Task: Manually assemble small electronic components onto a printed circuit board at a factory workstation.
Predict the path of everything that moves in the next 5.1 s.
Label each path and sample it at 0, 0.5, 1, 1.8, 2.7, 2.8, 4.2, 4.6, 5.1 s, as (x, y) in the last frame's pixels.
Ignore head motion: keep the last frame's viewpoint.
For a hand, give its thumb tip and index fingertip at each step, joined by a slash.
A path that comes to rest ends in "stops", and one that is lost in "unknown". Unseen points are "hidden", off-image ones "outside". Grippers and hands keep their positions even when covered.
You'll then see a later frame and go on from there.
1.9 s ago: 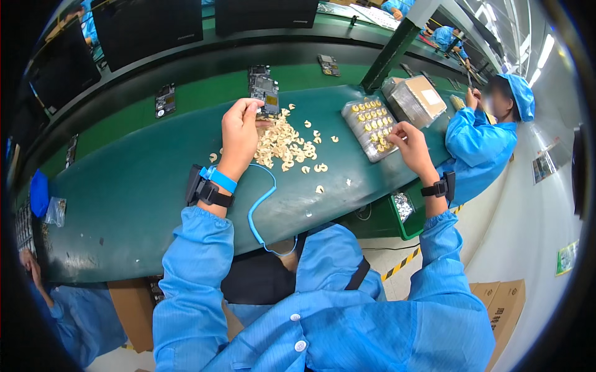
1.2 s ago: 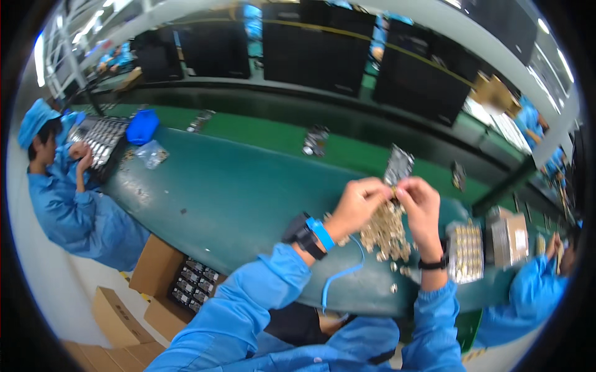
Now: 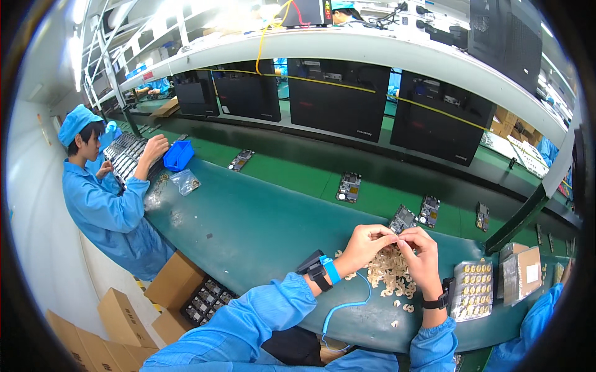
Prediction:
dark printed circuit board: (401, 222) (402, 230) (402, 219) (403, 224) (408, 225) (409, 227) (417, 224) stops
left hand: (394, 237)/(396, 238) (397, 243)/(401, 238) (391, 235)/(396, 234) (392, 235)/(396, 235) (391, 231)/(396, 234) (391, 231)/(396, 234) (392, 237)/(399, 224) stops

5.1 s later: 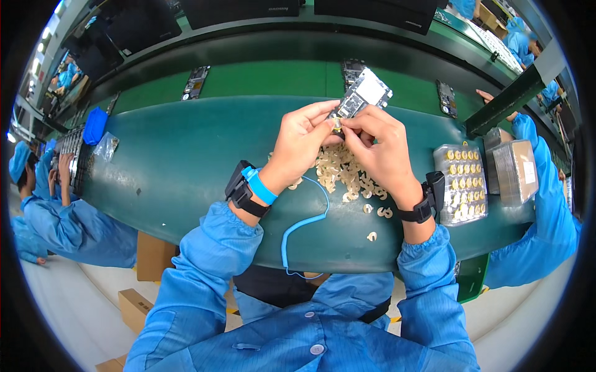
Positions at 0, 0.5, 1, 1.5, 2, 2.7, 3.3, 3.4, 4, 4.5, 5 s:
dark printed circuit board: (360, 99) (363, 93) (373, 93) (374, 86) (359, 70) (388, 76) stops
yellow-rimmed coin cell: (336, 124) (368, 108) (370, 108) (366, 107) (356, 80) (390, 87) stops
yellow-rimmed coin cell: hidden hidden hidden hidden hidden hidden hidden hidden hidden (456, 212) (410, 158)
left hand: (334, 120)/(341, 101) (342, 116)/(349, 97) (343, 116)/(351, 96) (323, 115)/(326, 98) (319, 118)/(326, 108) (319, 115)/(328, 111) (339, 120)/(345, 114) (341, 117)/(347, 113) (323, 115)/(332, 111) stops
right hand: (348, 130)/(348, 124) (359, 116)/(358, 111) (379, 104)/(385, 118) (380, 101)/(381, 114) (373, 74)/(370, 75) (460, 173)/(462, 164) (456, 167)/(455, 161) (462, 173)/(461, 165) (464, 204)/(481, 182) (467, 208)/(470, 201) (408, 164)/(411, 156)

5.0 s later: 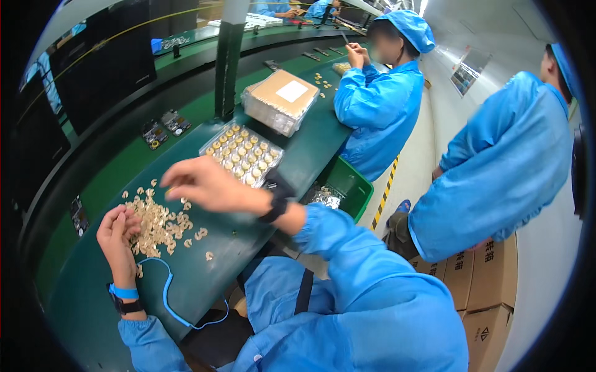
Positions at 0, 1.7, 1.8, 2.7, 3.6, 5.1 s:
dark printed circuit board: (79, 216) (79, 216) (79, 216) (79, 216) (79, 216) (113, 169)
yellow-rimmed coin cell: (170, 190) (118, 216) (119, 216) (121, 210) (122, 208) (128, 169)
left hand: (117, 214)/(121, 207) (109, 222)/(111, 218) (110, 221)/(112, 216) (120, 214)/(120, 210) (118, 212)/(123, 209) (106, 181)/(102, 172)
right hand: (172, 194)/(171, 187) (123, 221)/(127, 215) (123, 220)/(127, 214) (127, 209)/(125, 204) (125, 207)/(128, 205) (131, 170)/(134, 169)

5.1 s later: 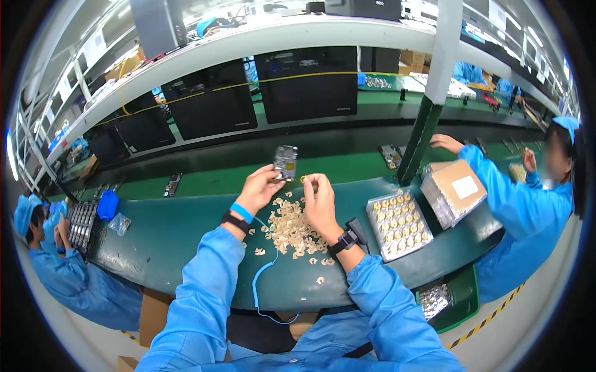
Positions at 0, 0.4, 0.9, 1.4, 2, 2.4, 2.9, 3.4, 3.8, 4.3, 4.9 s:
dark printed circuit board: (285, 163) (283, 184) (291, 184) (286, 183) (295, 189) (296, 187) (293, 183) stops
yellow-rimmed coin cell: (304, 179) (295, 185) (304, 181) (314, 174) (282, 204) (282, 201) (280, 199) (279, 197) stops
left hand: (277, 173)/(277, 164) (269, 193)/(272, 183) (275, 198)/(282, 192) (270, 197)/(278, 189) (277, 202)/(286, 195) (280, 203)/(286, 194) (277, 201)/(283, 193) (275, 199)/(281, 191) (276, 199)/(281, 192) (274, 198)/(279, 191) (271, 197)/(276, 190)
right hand: (305, 181)/(308, 181) (299, 185)/(299, 186) (306, 183)/(304, 184) (315, 179)/(317, 178) (289, 204)/(292, 203) (289, 203)/(293, 204) (286, 203)/(288, 201) (284, 202)/(286, 198) (283, 203)/(285, 197) (283, 204)/(283, 198) (284, 205)/(280, 197)

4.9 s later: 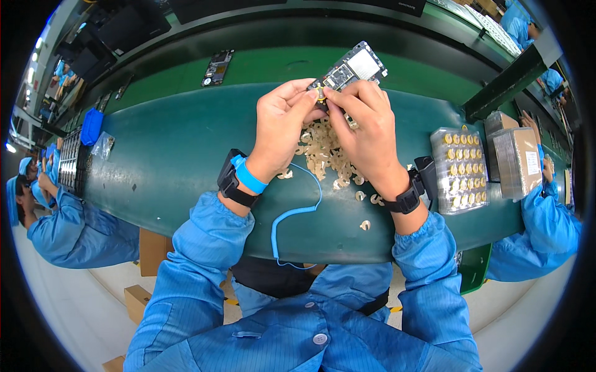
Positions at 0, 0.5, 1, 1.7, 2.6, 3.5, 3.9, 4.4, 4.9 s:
dark printed circuit board: (349, 73) (345, 65) (347, 60) (372, 62) (473, 113) stops
yellow-rimmed coin cell: (320, 94) (315, 87) (312, 83) (358, 72) (452, 109) stops
left hand: (313, 92)/(320, 83) (312, 91)/(316, 78) (305, 88)/(310, 76) (313, 106)/(317, 90) (304, 97)/(311, 92) stops
right hand: (333, 107)/(331, 94) (335, 106)/(331, 90) (345, 112)/(345, 104) (379, 81)/(377, 77) (496, 185)/(508, 173) (447, 202)/(452, 201) (456, 201)/(459, 201) (455, 200)/(462, 196) (455, 202)/(463, 196)

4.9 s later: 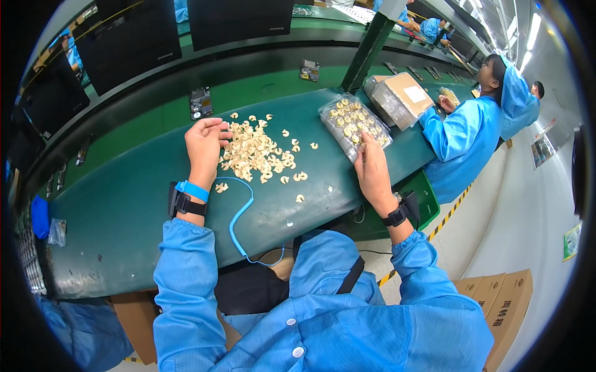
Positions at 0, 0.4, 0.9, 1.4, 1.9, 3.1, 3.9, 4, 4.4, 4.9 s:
clear plastic blister tray: (355, 126) (353, 126) (355, 128) (355, 129) (355, 130) (357, 125) (358, 122) (376, 101) (431, 63) (391, 102)
right hand: (361, 153)/(364, 145) (360, 154)/(365, 136) (374, 149)/(377, 141) (372, 154)/(375, 145) (374, 153)/(376, 146) (381, 155)/(381, 146) (389, 142)/(389, 130) (401, 134)/(403, 126) (439, 119)/(442, 119) (414, 130)/(417, 126)

